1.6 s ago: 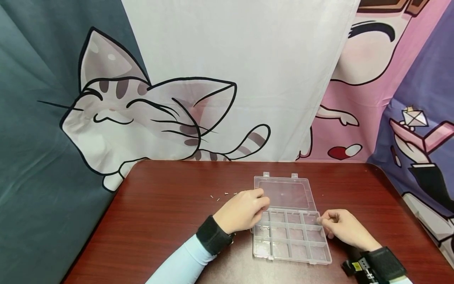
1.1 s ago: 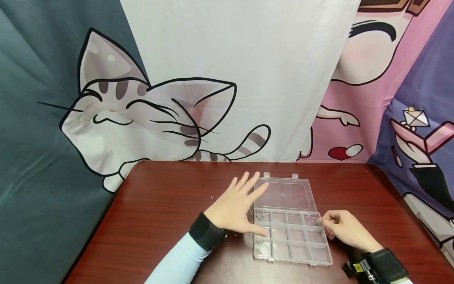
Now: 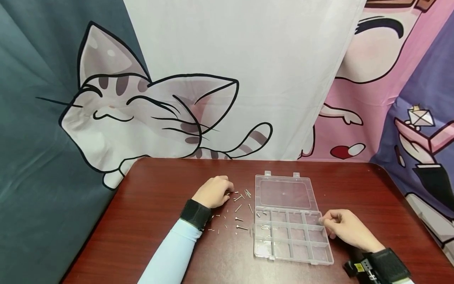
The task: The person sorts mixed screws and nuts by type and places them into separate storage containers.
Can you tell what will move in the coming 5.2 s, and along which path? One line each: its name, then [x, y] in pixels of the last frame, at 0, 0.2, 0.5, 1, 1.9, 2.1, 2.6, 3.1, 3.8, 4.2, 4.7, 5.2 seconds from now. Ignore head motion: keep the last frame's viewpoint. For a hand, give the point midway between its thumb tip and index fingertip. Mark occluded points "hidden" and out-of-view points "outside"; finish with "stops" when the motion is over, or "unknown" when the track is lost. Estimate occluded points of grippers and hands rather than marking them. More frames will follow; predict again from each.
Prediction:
short silver screw: [228, 192] [229, 193] [230, 193] [234, 190] [260, 204] [262, 206] [266, 216] stops
left hand: [225, 194] [225, 193] [223, 193] [226, 190] [254, 204] [256, 205] [269, 214] [249, 196] [236, 190] [232, 193] [226, 193] [227, 192]

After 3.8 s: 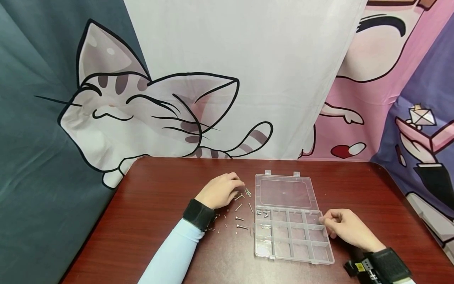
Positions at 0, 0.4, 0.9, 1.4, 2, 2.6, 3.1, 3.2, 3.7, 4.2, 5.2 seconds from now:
short silver screw: [238, 191] [236, 191] [233, 192] [237, 192] [258, 199] [265, 207] hidden hidden hidden hidden hidden
left hand: [236, 189] [233, 193] [226, 193] [227, 192] [251, 200] [258, 208] [271, 215] [270, 214] [250, 199] [223, 191] [213, 196]

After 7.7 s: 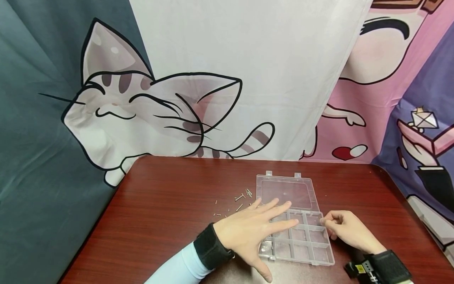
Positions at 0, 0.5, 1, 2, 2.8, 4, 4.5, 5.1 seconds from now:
tiny thin silver screw: [216, 202] [216, 202] [216, 202] [216, 203] [245, 222] hidden hidden hidden
left hand: [280, 251] [270, 239] [221, 206] [206, 204] [234, 224] [272, 262] [265, 256] [227, 219]

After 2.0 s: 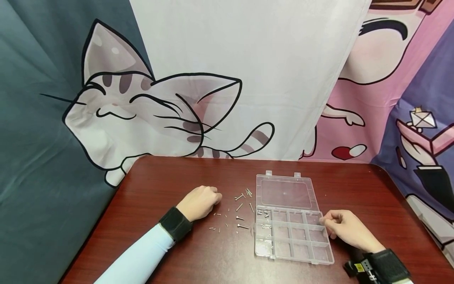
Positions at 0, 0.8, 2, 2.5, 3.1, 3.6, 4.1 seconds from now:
tiny thin silver screw: [216, 203] [245, 221] hidden hidden hidden hidden hidden
left hand: [207, 203] [234, 223] [272, 261] [265, 255] [227, 218] [216, 215] [215, 214]

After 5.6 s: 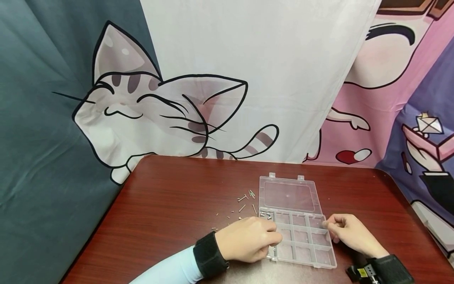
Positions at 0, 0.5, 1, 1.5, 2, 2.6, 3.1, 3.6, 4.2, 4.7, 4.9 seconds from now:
small thin silver screw: [215, 229] [215, 229] [215, 229] [215, 229] [214, 229] [215, 228] [238, 225] [267, 242] [273, 247] hidden hidden
left hand: [262, 244] [277, 254] [252, 244] [215, 226] [207, 230] [207, 227] [228, 226] [256, 241] [263, 245] [272, 257] [259, 247]

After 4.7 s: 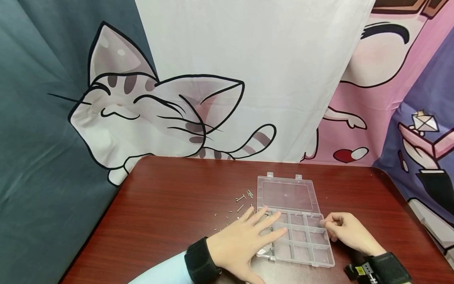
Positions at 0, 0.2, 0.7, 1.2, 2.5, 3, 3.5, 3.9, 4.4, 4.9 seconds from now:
tiny thin silver screw: [228, 226] [228, 226] [228, 226] [229, 226] [252, 232] [273, 246] [274, 249] hidden hidden hidden
left hand: [270, 256] [257, 247] [231, 230] [223, 227] [244, 231] [263, 243] [270, 251] [275, 260] [248, 243] [220, 233]

